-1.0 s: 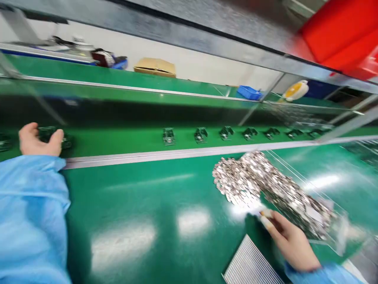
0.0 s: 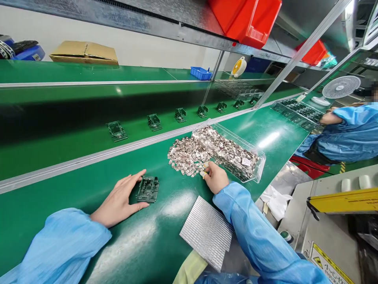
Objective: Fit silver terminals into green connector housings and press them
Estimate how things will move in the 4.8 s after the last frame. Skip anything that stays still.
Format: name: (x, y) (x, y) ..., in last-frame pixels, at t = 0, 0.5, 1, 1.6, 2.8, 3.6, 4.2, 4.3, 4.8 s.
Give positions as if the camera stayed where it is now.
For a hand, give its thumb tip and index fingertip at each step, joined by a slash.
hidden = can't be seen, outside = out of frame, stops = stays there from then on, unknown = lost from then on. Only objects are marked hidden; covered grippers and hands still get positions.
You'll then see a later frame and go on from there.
green connector housing: (148, 189) (148, 182) (213, 209) (219, 222) (215, 231) (220, 237) (221, 217) stops
small silver terminal: hidden (215, 180) (246, 236) (226, 230) (218, 237) (220, 242) (223, 220) (223, 220) (221, 218)
left hand: (148, 201)/(145, 171) (155, 190)/(145, 174) (222, 228)/(208, 199) (223, 238)/(217, 212) (219, 238)/(213, 220) (228, 248)/(217, 224) (223, 225)/(219, 207) stops
right hand: (204, 173)/(204, 170) (222, 186)/(216, 183) (253, 238)/(246, 235) (226, 235)/(223, 226) (218, 234)/(224, 233) (250, 261)/(247, 252) (225, 248)/(219, 253) (226, 250)/(220, 255) (225, 255)/(220, 261)

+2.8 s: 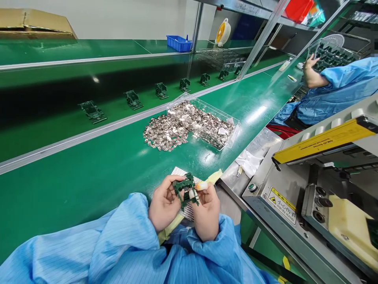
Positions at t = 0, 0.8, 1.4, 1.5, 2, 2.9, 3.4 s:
green connector housing: (186, 190) (190, 193) (195, 179) (195, 179) (194, 178) (195, 183) (198, 186)
small silver terminal: (188, 194) (190, 197) (197, 181) (196, 181) (195, 181) hidden hidden
left hand: (189, 194)/(184, 181) (195, 200)/(188, 184) (196, 185)/(193, 172) (196, 185)/(193, 172) (195, 185)/(192, 171) (196, 189)/(193, 174) (194, 190)/(196, 178)
right hand: (188, 191)/(194, 190) (216, 207)/(215, 202) (200, 203)/(196, 208) (200, 204)/(197, 209) (201, 208)/(197, 214) (212, 196)/(209, 195) (200, 191)/(199, 188)

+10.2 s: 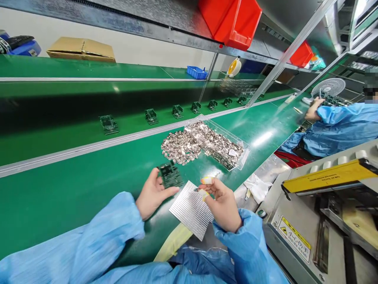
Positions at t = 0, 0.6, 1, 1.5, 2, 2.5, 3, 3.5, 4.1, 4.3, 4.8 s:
green connector housing: (170, 175) (181, 184) (186, 192) (190, 198) (190, 200) (188, 204) (194, 217) (205, 195) (207, 192) (207, 191) (207, 198)
small silver terminal: (197, 189) (195, 200) (199, 202) (193, 203) hidden hidden hidden (206, 198) (207, 195) (207, 193) hidden
left hand: (180, 188)/(168, 173) (194, 198)/(179, 183) (192, 205)/(185, 183) (191, 207)/(189, 187) (189, 202)/(189, 191) (189, 208)/(189, 195) (195, 222)/(196, 208) (209, 201)/(203, 186) (209, 197)/(205, 184) (210, 196)/(205, 184) (210, 201)/(205, 188)
right hand: (202, 192)/(200, 185) (196, 205)/(194, 204) (203, 205)/(200, 205) (196, 208)/(192, 203) (192, 205)/(192, 204) (191, 205)/(197, 205) (196, 220)/(204, 223) (218, 230)/(213, 227) (206, 226)/(204, 234) (207, 229)/(205, 235) (227, 233)/(227, 233)

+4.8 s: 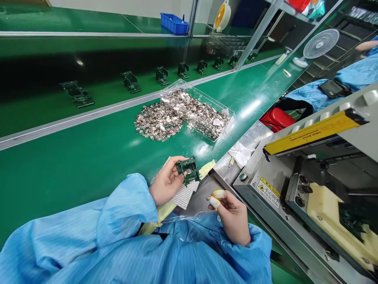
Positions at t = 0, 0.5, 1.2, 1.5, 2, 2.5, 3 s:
green connector housing: (356, 221) (356, 221) (356, 221) (356, 221) (356, 221) (356, 221) (374, 224)
green connector housing: (188, 170) (190, 174) (193, 179) (194, 181) (192, 186) (217, 209) outside
left hand: (190, 173)/(186, 161) (189, 178)/(189, 166) (190, 181)/(192, 169) (197, 187)/(192, 171) (201, 191)/(190, 176) (214, 213)/(219, 188) outside
right hand: (209, 199)/(210, 199) (200, 185)/(198, 182) (196, 182)/(199, 172) (202, 188)/(204, 176) (199, 191)/(199, 180) (212, 238)/(228, 186) outside

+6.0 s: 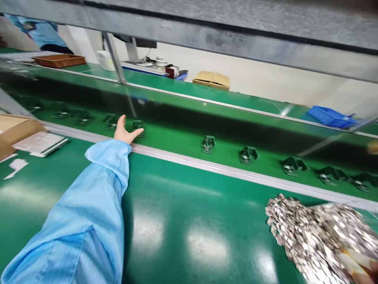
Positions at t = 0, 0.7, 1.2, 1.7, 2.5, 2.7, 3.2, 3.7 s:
green connector housing: (138, 129) (240, 249) outside outside outside outside outside outside
left hand: (142, 130)/(125, 117) (248, 273)/(238, 223) outside/(254, 257) outside outside outside outside outside

